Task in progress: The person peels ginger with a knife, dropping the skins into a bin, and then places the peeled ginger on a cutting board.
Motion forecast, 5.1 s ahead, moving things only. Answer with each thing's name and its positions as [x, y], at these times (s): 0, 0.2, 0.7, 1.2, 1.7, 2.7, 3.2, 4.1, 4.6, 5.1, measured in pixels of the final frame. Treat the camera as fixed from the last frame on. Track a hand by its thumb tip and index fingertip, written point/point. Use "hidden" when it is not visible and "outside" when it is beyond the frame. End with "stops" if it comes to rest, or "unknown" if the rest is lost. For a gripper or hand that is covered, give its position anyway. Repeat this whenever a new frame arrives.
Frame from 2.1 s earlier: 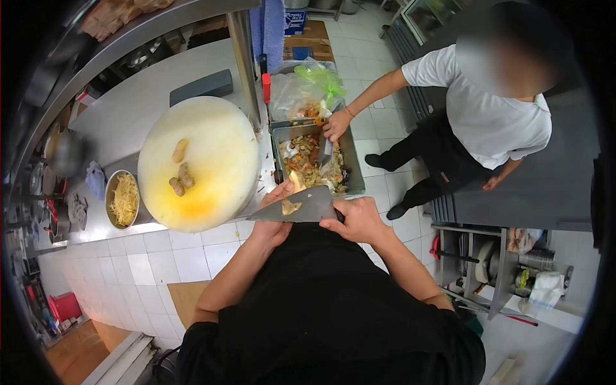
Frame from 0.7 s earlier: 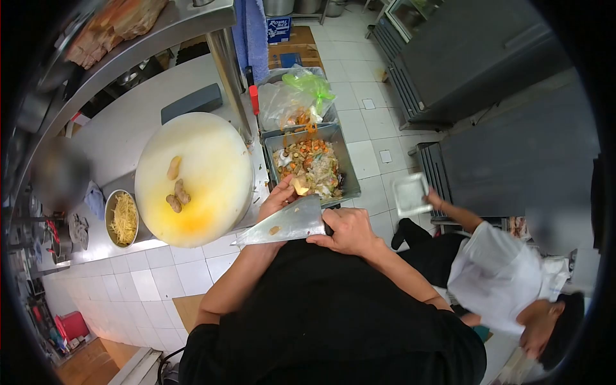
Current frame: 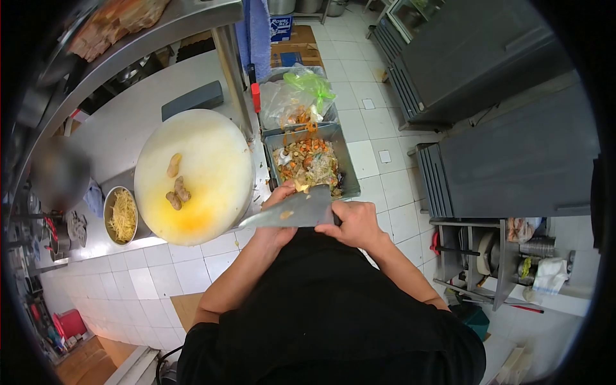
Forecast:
large kitchen knife: [297, 210] [312, 194] [314, 188] [306, 202] [314, 197] [328, 181] [330, 178] [302, 222] [309, 213] [312, 204]
left hand: [290, 184]/[296, 178] [286, 182]/[291, 174] [292, 184]/[290, 171] [295, 183]/[290, 173] [289, 184]/[290, 170] [300, 193]/[302, 179] [302, 195]/[306, 176] [300, 182]/[313, 183] [303, 186]/[312, 179] [305, 189]/[304, 173]
right hand: [315, 227]/[338, 213] [330, 212]/[350, 205] [331, 205]/[347, 201] [324, 218]/[343, 209] [332, 210]/[345, 209] [346, 194]/[356, 208] [346, 194]/[355, 208] [320, 237]/[345, 223] [327, 228]/[348, 218] [333, 220]/[345, 218]

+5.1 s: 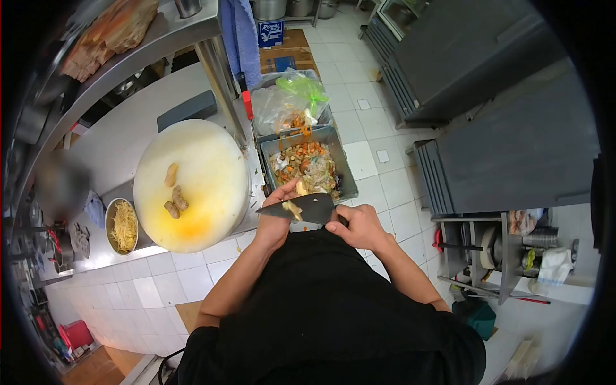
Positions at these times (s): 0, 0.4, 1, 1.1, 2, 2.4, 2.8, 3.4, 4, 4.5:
large kitchen knife: [306, 208] [317, 199] [303, 220] [299, 226] [304, 213] [303, 214] [315, 198] [327, 191] [301, 220] [312, 206]
pale ginger piece: [301, 188] [302, 207] [302, 195] [303, 196] [300, 189] [301, 188] [302, 205] [301, 195] [301, 191] [298, 189]
right hand: [327, 223]/[339, 220] [332, 213]/[344, 216] [320, 237]/[339, 225] [317, 241]/[339, 228] [322, 227]/[340, 219] [324, 226]/[339, 221] [329, 211]/[343, 213] [335, 203]/[346, 213] [321, 234]/[342, 224] [330, 220]/[346, 218]

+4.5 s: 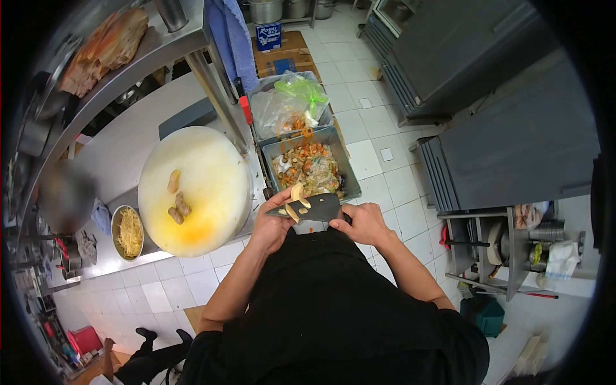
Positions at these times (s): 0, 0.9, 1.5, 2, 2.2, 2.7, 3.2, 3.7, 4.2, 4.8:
large kitchen knife: [312, 208] [304, 218] [307, 209] [315, 199] [321, 198] [319, 197] [315, 194] [335, 152] [319, 177] [280, 195]
pale ginger piece: [297, 192] [300, 192] [299, 190] [292, 197] [294, 198] [297, 203] [297, 207] [260, 169] [226, 175] [190, 183]
brown knobby ginger piece: [182, 204] [182, 204] [182, 204] [182, 204] [182, 204] [182, 204] [182, 204] [182, 204] [179, 200] [175, 193]
left hand: [292, 196]/[297, 184] [292, 191]/[301, 182] [291, 191]/[298, 185] [283, 189]/[290, 184] [284, 191]/[292, 185] [290, 191]/[298, 189] [291, 194]/[300, 192] [257, 175]/[253, 166] [196, 182]/[185, 175] [182, 191]/[175, 187]
right hand: [331, 221]/[347, 219] [324, 230]/[342, 225] [325, 225]/[343, 218] [339, 208]/[349, 230] [347, 198]/[356, 231] [344, 192]/[355, 226] [339, 188]/[349, 222] [360, 163]/[354, 200] [335, 185]/[338, 214] [304, 209]/[317, 222]

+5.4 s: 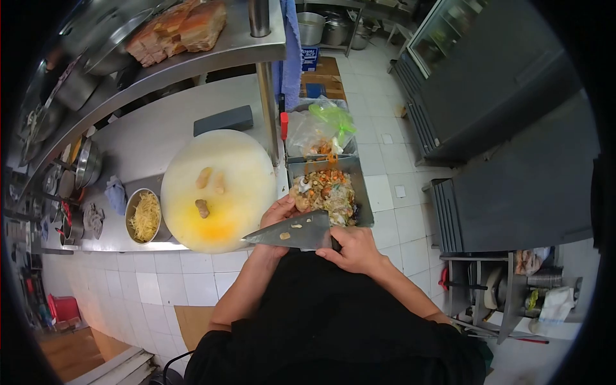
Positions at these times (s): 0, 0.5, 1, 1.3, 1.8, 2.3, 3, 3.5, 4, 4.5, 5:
large kitchen knife: [298, 232] [306, 238] [327, 229] [337, 225] [332, 225] [339, 212] [320, 221] [350, 211] [336, 218] [325, 221] [320, 227]
brown knobby ginger piece: [301, 202] [310, 209] [314, 211] [316, 219] [323, 212] [317, 211] [322, 205] [325, 201] [326, 201] [324, 204] [326, 199]
left hand: [291, 196]/[299, 190] [302, 205]/[302, 202] [307, 208]/[307, 205] [310, 210]/[314, 204] [317, 214]/[323, 207] [322, 213]/[318, 203] [317, 220]/[317, 210] [326, 206]/[320, 197] [326, 204]/[325, 196] [314, 204]/[317, 197] [315, 205]/[318, 195]
right hand: [319, 250]/[333, 238] [325, 252]/[340, 241] [344, 242]/[351, 242] [351, 239]/[359, 242] [348, 239]/[358, 240] [353, 231]/[354, 245] [339, 240]/[344, 241] [362, 231]/[365, 254] [350, 243]/[355, 243] [343, 241]/[351, 242] [339, 247]/[352, 241]

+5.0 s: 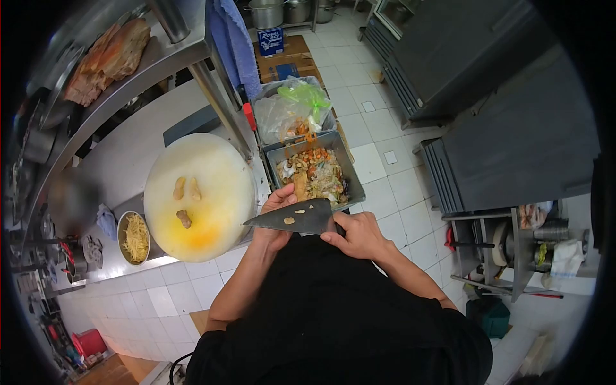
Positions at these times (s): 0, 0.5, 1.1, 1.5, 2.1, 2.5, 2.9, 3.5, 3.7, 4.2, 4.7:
large kitchen knife: [299, 218] [311, 208] [328, 191] [314, 217] [308, 228] [317, 215] [323, 207] [331, 189] [319, 207] [305, 230] [321, 210]
brown knobby ginger piece: [300, 187] [300, 187] [310, 207] [304, 190] [306, 196] [306, 193] [306, 193] [304, 204] [298, 194] [304, 199] [302, 193]
left hand: [290, 195]/[292, 183] [290, 197]/[291, 190] [296, 200]/[300, 193] [301, 197]/[305, 183] [300, 200]/[308, 189] [299, 202]/[311, 192] [296, 198]/[307, 196] [301, 202]/[310, 195] [298, 197]/[305, 189] stops
right hand: [322, 235]/[337, 226] [334, 222]/[349, 218] [339, 213]/[357, 209] [333, 232]/[350, 226] [329, 243]/[350, 228] [337, 229]/[356, 220] [342, 223]/[361, 215] [350, 206]/[357, 220] [338, 223]/[351, 226] [323, 246]/[344, 232] [340, 226]/[353, 224]

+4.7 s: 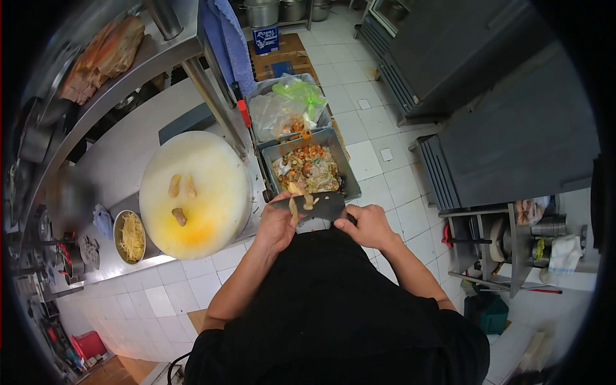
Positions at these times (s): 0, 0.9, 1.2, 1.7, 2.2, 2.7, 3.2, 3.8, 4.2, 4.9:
large kitchen knife: [316, 206] [311, 205] [316, 202] [313, 198] [296, 221] [296, 223] [298, 221] [304, 213] [316, 199] [312, 207]
brown knobby ginger piece: [296, 189] [298, 187] [298, 190] [298, 207] [303, 193] [305, 194] [304, 196] [306, 191] [306, 210] [304, 188]
right hand: [335, 221]/[348, 220] [331, 219]/[346, 217] [336, 215]/[350, 216] [329, 216]/[340, 219] [316, 236]/[335, 220] [315, 239]/[339, 225] [316, 236]/[336, 221] [325, 227]/[342, 220] [332, 215]/[345, 214] [333, 219]/[345, 216]

